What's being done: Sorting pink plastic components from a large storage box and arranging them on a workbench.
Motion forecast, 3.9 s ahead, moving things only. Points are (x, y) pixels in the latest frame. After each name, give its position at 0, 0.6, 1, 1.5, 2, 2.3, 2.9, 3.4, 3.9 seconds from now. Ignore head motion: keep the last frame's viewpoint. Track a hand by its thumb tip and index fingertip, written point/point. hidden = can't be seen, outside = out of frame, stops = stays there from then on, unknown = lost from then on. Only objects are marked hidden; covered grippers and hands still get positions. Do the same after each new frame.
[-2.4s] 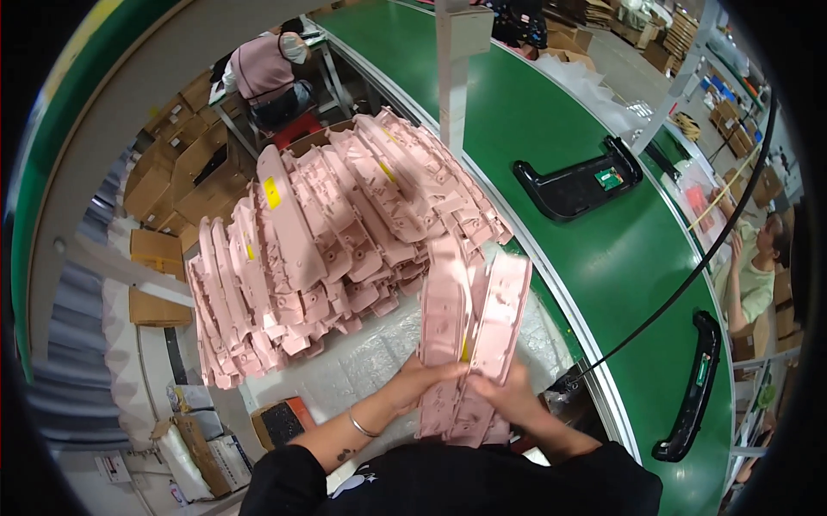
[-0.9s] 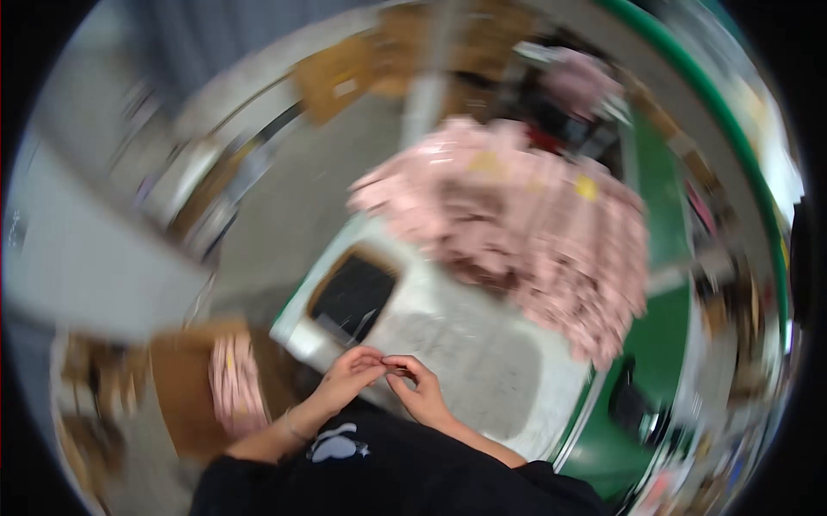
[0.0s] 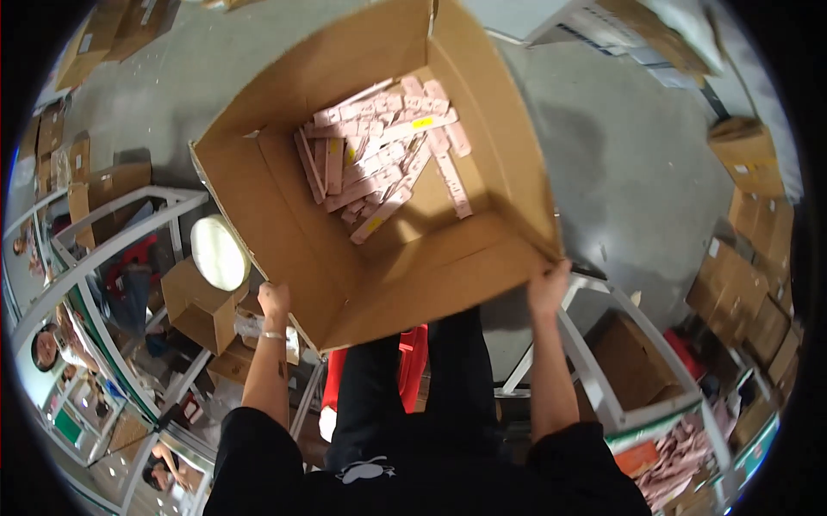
large open cardboard box: (381, 200) (390, 164) stops
large bundle of pink plastic parts: hidden hidden hidden hidden (402, 173) (393, 181) (371, 169) (338, 169) (339, 172)
left hand: (287, 280)/(276, 285) (370, 145)/(355, 127) (369, 117)/(361, 97) (352, 143)/(344, 122) (383, 166)/(379, 150) (393, 177)/(385, 161) (358, 165)/(364, 166) (337, 167)/(318, 164) (327, 164)/(330, 169)
right hand: (535, 258)/(553, 255) (457, 161)/(470, 138) (468, 179)/(484, 166) (405, 100)/(439, 107) (426, 182)/(436, 183) (397, 184)/(417, 188) (381, 162)/(397, 154) (338, 161)/(367, 148) (332, 157)/(361, 155)

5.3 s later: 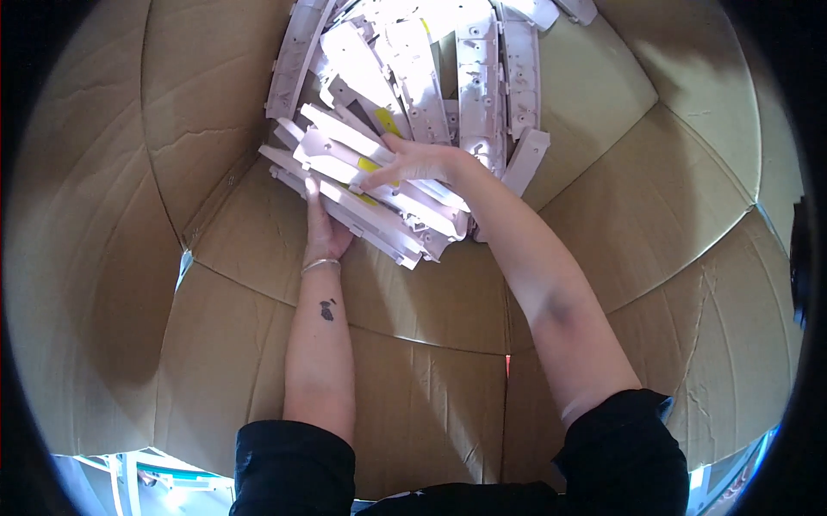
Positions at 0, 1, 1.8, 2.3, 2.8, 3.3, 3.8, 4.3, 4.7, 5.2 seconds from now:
large bundle of pink plastic parts: (371, 183) (389, 210) outside outside (686, 503) (691, 489) (688, 497) (689, 500) (700, 488) (694, 495)
left hand: (304, 177)/(338, 165) (299, 241)/(325, 191) unknown
right hand: (370, 192)/(392, 141) (436, 328)/(475, 185) unknown

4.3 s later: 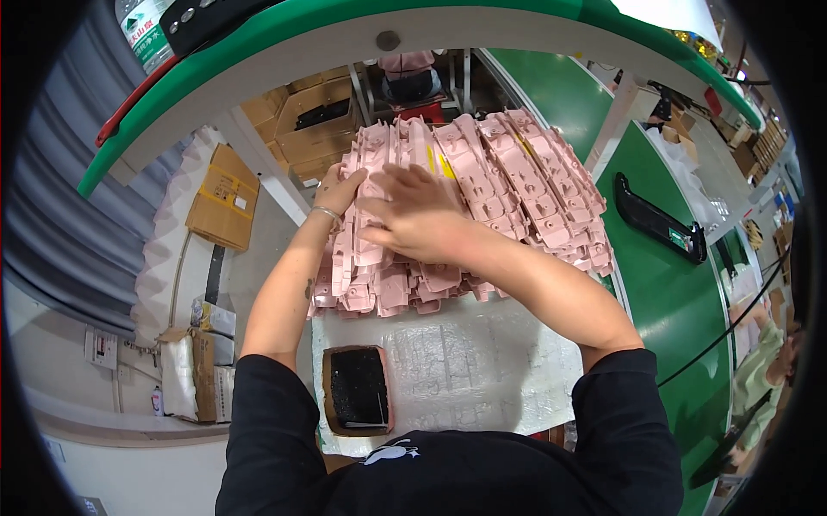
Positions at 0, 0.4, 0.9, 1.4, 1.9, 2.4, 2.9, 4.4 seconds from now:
large open cardboard box: (326, 463) (326, 463) (326, 463) (326, 463) (326, 463) (326, 463) outside (392, 478)
large bundle of pink plastic parts: (394, 204) (386, 199) (391, 198) (396, 194) (361, 226) (361, 226) (361, 226) hidden
left hand: (362, 170)/(343, 166) (321, 174)/(298, 175) (358, 177)/(344, 169) (341, 178)/(332, 169) (340, 428)/(341, 418) (392, 511)/(393, 503) outside (377, 484)/(377, 489)
right hand: (373, 227)/(373, 192) (364, 240)/(367, 215) (367, 246)/(361, 214) (387, 280)/(381, 250) (406, 468)/(391, 461) (367, 515)/(360, 511) outside (381, 468)/(384, 455)

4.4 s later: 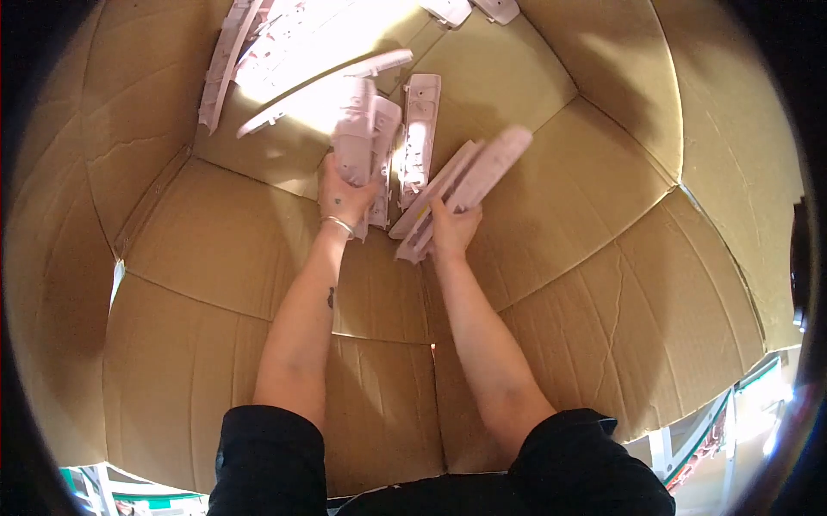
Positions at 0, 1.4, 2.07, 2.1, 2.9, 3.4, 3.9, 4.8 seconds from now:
bundle of pink plastic parts: (413, 161) (405, 101) (433, 111) (436, 110) (345, 106) (328, 99) (255, 73) (345, 183)
left hand: (376, 178)/(342, 157) (370, 118)/(357, 96) (414, 109)/(390, 76) (416, 111)/(395, 78) (316, 121)/(319, 71) (279, 140)/(282, 62) (206, 94)/(219, 66) (328, 236)/(305, 155)
right hand: (434, 193)/(463, 189) (448, 134)/(480, 123) (459, 124)/(500, 118) (455, 125)/(493, 117) (349, 115)/(340, 103) (339, 108)/(331, 96) (245, 76)/(242, 63) (388, 198)/(374, 168)

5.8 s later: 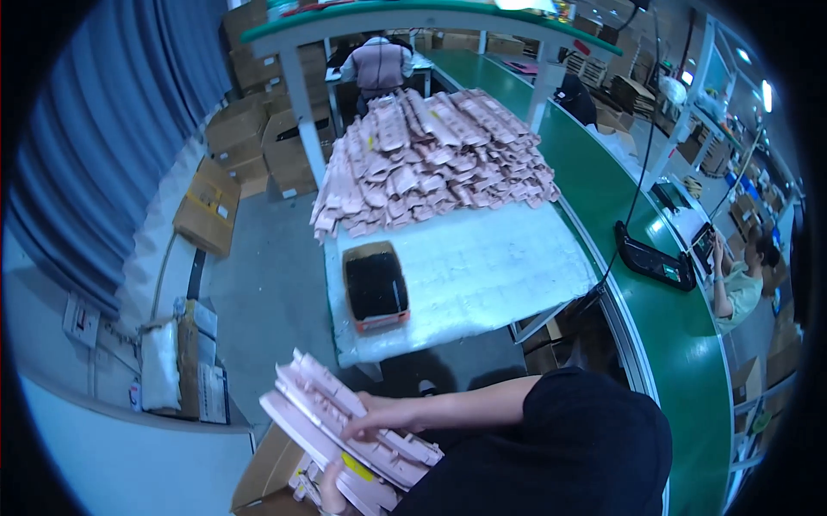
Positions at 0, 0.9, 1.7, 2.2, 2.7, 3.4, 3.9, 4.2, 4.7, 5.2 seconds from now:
bundle of pink plastic parts: (349, 432) (434, 126) (430, 131) (399, 137) stops
handful of pink plastic strips: hidden hidden hidden hidden (316, 493) (316, 493) (343, 487) (355, 495) (374, 492) (392, 494)
handful of pink plastic strips: hidden hidden hidden hidden (302, 471) (302, 471) (302, 469) (308, 479) (330, 490) (356, 466)
left hand: (336, 459)/(347, 448) (442, 95)/(430, 105) (429, 109)/(402, 93) (320, 364)/(302, 357) (412, 485)/(397, 483) (331, 487)/(312, 497) (354, 491)/(343, 494) (363, 494)/(359, 501) (381, 488)/(375, 500) (385, 491)/(390, 490)
right hand: (345, 433)/(334, 415) (457, 89)/(460, 97) (464, 100)/(473, 104) (494, 82)/(492, 82) (397, 449)/(375, 446) (309, 457)/(304, 456) (313, 462)/(299, 460) (319, 472)/(306, 468) (340, 487)/(325, 481) (361, 471)/(361, 465)

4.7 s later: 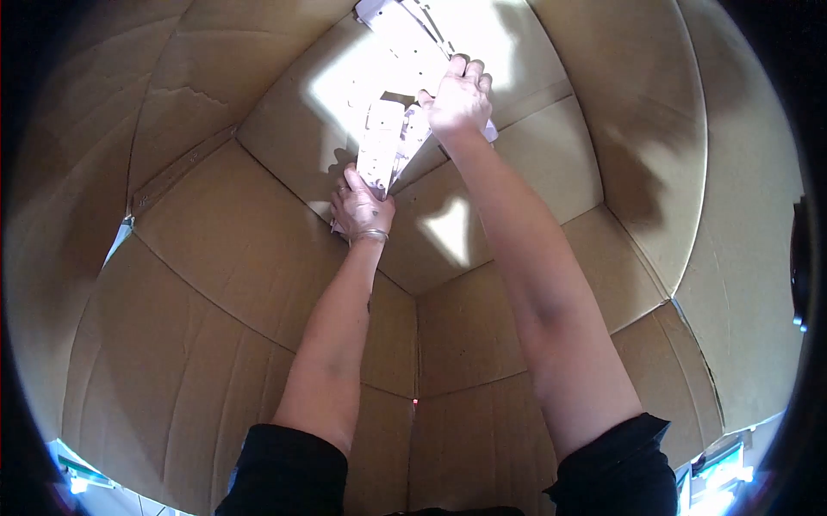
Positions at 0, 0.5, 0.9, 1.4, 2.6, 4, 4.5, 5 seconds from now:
handful of pink plastic strips: (379, 165) (383, 312) outside outside outside stops
handful of pink plastic strips: (433, 71) (512, 317) (607, 477) (682, 509) outside stops
red stool with white cushion: hidden (454, 515) (454, 515) (454, 515) (454, 515) (376, 382) (427, 412) (430, 403)
left hand: (386, 195)/(356, 166) (398, 307)/(393, 300) (413, 503)/(417, 474) unknown
right hand: (426, 92)/(464, 60) (494, 338)/(501, 293) (582, 499)/(601, 452) outside/(683, 488) outside (436, 397)/(432, 389) (478, 443)/(476, 435) (405, 435)/(376, 427)

